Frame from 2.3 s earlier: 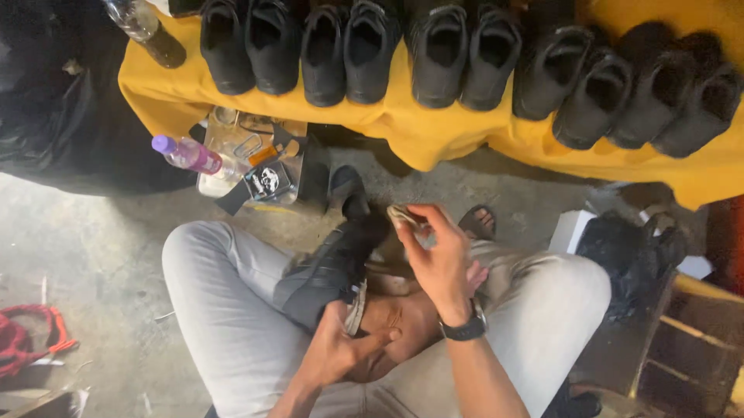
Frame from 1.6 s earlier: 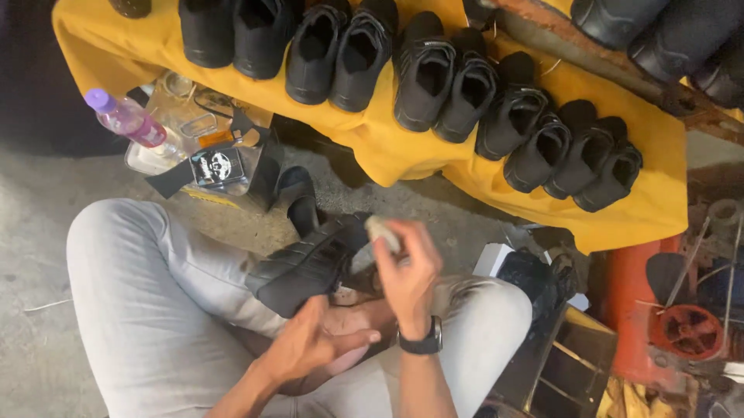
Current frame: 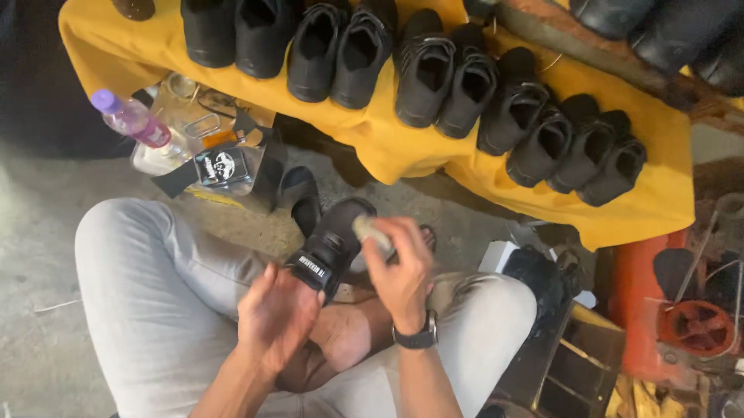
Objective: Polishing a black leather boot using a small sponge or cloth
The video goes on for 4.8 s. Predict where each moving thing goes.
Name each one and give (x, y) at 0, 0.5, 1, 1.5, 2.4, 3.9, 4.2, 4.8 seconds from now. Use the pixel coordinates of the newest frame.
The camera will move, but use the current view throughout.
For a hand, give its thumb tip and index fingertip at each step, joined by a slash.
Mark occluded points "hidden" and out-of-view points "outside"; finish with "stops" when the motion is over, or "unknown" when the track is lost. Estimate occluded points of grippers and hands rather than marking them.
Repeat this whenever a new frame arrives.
black shoe with strap: (329, 246) (316, 241) (329, 235) (299, 252) (292, 257) (309, 249) (317, 252) (312, 261)
small beige polishing cloth: (372, 235) (359, 245) (362, 242) (386, 225) (332, 261) (337, 258) (338, 268) (344, 253)
left hand: (271, 260)/(319, 249) (247, 241)/(301, 233) (265, 239)/(321, 235) (337, 318)/(313, 312) (346, 322)/(319, 301) (318, 305)/(319, 297) (321, 312)/(321, 312) (315, 308)/(321, 300)
right hand: (375, 232)/(378, 222) (357, 246)/(356, 234) (362, 241)/(365, 231) (378, 228)/(384, 222) (319, 272)/(320, 257) (340, 257)/(340, 241) (335, 267)/(329, 251) (335, 268)/(332, 250)

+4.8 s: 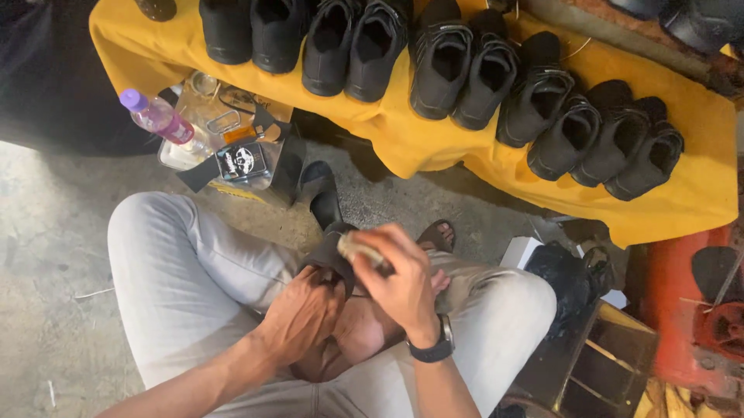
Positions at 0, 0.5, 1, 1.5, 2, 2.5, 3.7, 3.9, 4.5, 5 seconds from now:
black shoe with strap: (329, 258) (327, 258) (324, 300) (319, 298) (320, 294) (322, 294) (304, 245) (298, 234) (293, 237) (296, 245)
small beige polishing cloth: (358, 250) (349, 259) (343, 271) (345, 297) (343, 265) (343, 259) (339, 249) (357, 246) (360, 235) (353, 235)
left hand: (332, 304)/(337, 296) (338, 312)/(336, 310) (345, 317)/(325, 308) (337, 319)/(326, 308) (340, 315)/(311, 309) (337, 316)/(317, 306) (348, 325)/(316, 292) (336, 295)/(296, 270) (340, 300)/(302, 265) (346, 323)/(302, 298)
right hand: (349, 265)/(346, 247) (342, 270)/(338, 256) (343, 277)/(331, 265) (345, 292)/(328, 283) (347, 269)/(340, 253) (340, 271)/(336, 254) (355, 248)/(342, 242) (371, 243)/(357, 238) (375, 237)/(360, 228) (371, 235)/(357, 227)

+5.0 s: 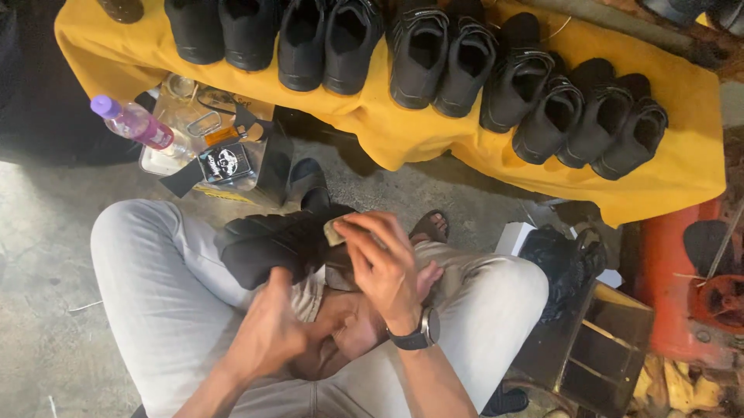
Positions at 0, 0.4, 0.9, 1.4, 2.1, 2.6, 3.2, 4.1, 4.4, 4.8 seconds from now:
black shoe with strap: (281, 246) (290, 249) (312, 240) (314, 258) (323, 247) (323, 252) (310, 254) (320, 241) (319, 243) (301, 222)
small beige polishing cloth: (334, 232) (337, 231) (382, 232) (334, 248) (366, 228) (356, 232) (345, 235) (334, 256) (341, 258) (383, 269)
left hand: (337, 321)/(291, 298) (351, 323)/(309, 293) (335, 297)/(310, 288) (323, 325)/(310, 315) (251, 274)/(293, 274) (249, 253)/(318, 250) (282, 291)/(306, 287) (235, 239)/(311, 230) (233, 239)/(315, 230) (214, 230)/(280, 219)
right hand: (352, 231)/(337, 224) (358, 231)/(345, 219) (383, 241)/(386, 227) (350, 250)/(346, 235) (371, 240)/(365, 227) (362, 242)/(357, 228) (356, 244)/(349, 228) (342, 263)/(337, 248) (345, 272)/(342, 258) (374, 284)/(379, 275)

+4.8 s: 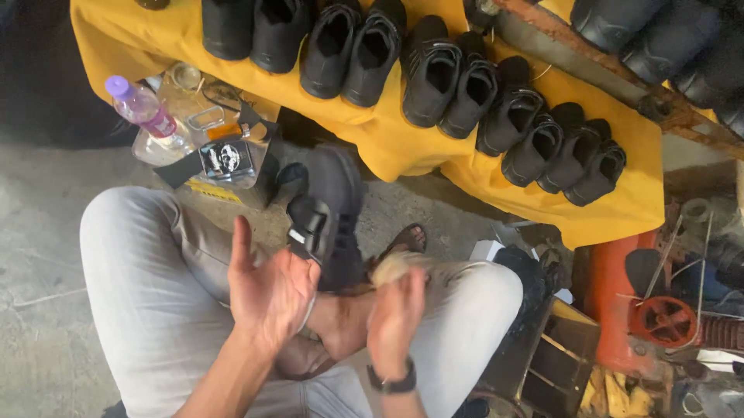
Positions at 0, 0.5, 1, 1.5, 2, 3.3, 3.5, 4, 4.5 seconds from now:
black shoe with strap: (329, 217) (390, 254) (346, 258) (282, 227) (280, 226) (276, 243) (277, 245) (286, 244) (282, 239)
small beige polishing cloth: (393, 267) (399, 253) (405, 240) (403, 218) (364, 240) (355, 250) (361, 242) (364, 248) (362, 250)
left hand: (242, 218)/(312, 212) (380, 311)/(389, 284) (369, 337)/(349, 338) (324, 305)/(307, 254) (343, 313)/(323, 257) (350, 311)/(344, 274) (349, 313)/(338, 258) (355, 314)/(351, 265) (361, 323)/(345, 261)
right hand: (384, 281)/(388, 273) (420, 264)/(401, 246) (405, 242)/(406, 242) (401, 223)/(406, 213) (370, 244)/(372, 236) (354, 252)/(358, 244) (351, 253)/(354, 244) (363, 249)/(364, 239) (364, 249)/(365, 242)

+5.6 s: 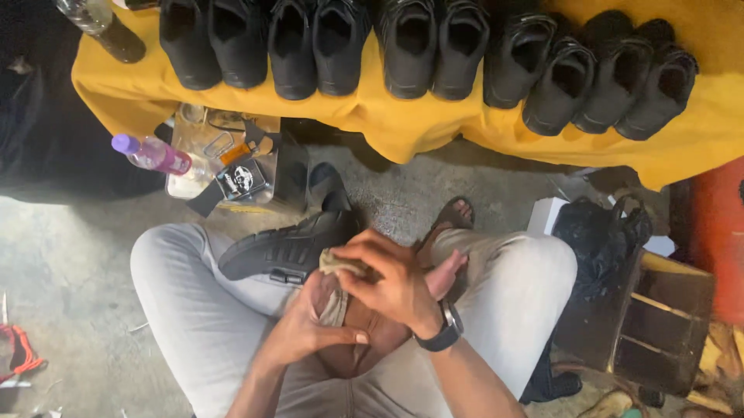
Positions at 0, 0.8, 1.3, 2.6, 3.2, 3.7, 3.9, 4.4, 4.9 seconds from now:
black shoe with strap: (285, 247) (289, 258) (276, 247) (277, 237) (312, 257) (352, 291) (349, 270) (334, 250) (319, 251)
small beige polishing cloth: (341, 262) (356, 243) (359, 237) (335, 270) (445, 192) (414, 195) (401, 199) (409, 190) (389, 222)
left hand: (365, 338)/(345, 270) (380, 335)/(355, 264) (368, 335)/(343, 262) (294, 302)/(290, 261) (260, 238)/(305, 234) (319, 263)/(324, 273) (318, 243)/(321, 262) (312, 233)/(314, 243) (302, 231)/(303, 244)
right hand: (342, 262)/(338, 247) (356, 246)/(356, 236) (358, 243)/(353, 232) (340, 264)/(334, 253) (445, 190)/(449, 184) (415, 192)/(415, 187) (402, 197)/(401, 192) (407, 193)/(410, 165) (391, 211)/(379, 215)

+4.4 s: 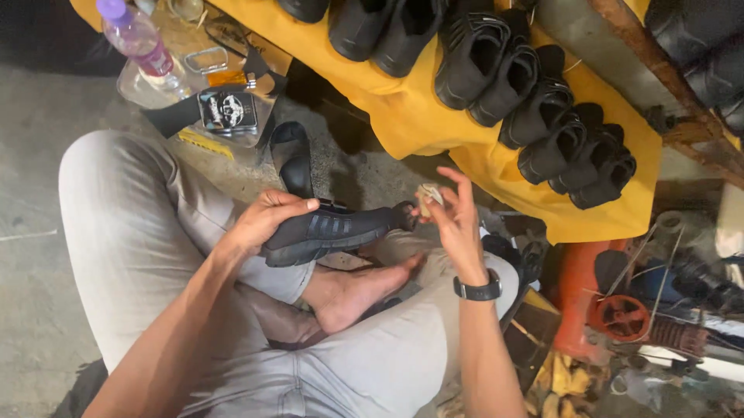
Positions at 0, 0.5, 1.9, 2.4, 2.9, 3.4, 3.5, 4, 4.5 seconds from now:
black shoe with strap: (335, 231) (320, 228) (324, 224) (323, 219) (321, 221) (330, 229) (332, 233) stops
small beige polishing cloth: (429, 199) (395, 220) (389, 230) (394, 234) (392, 235) (399, 223) (400, 222) (398, 222) (401, 232)
left hand: (317, 208)/(314, 218) (308, 203)/(305, 215) (295, 190)/(303, 197) (295, 179)/(303, 186) (289, 184)/(298, 194) (325, 227)/(322, 215) (338, 246)/(332, 228) (332, 226)/(320, 244) (322, 229)/(329, 224)
right hand: (428, 200)/(437, 176) (400, 210)/(386, 210) (384, 209)/(382, 233) (387, 202)/(399, 238) (377, 219)/(382, 228) (385, 213)/(388, 230) (384, 214)/(388, 229) (378, 220)/(385, 230) (389, 206)/(393, 229)

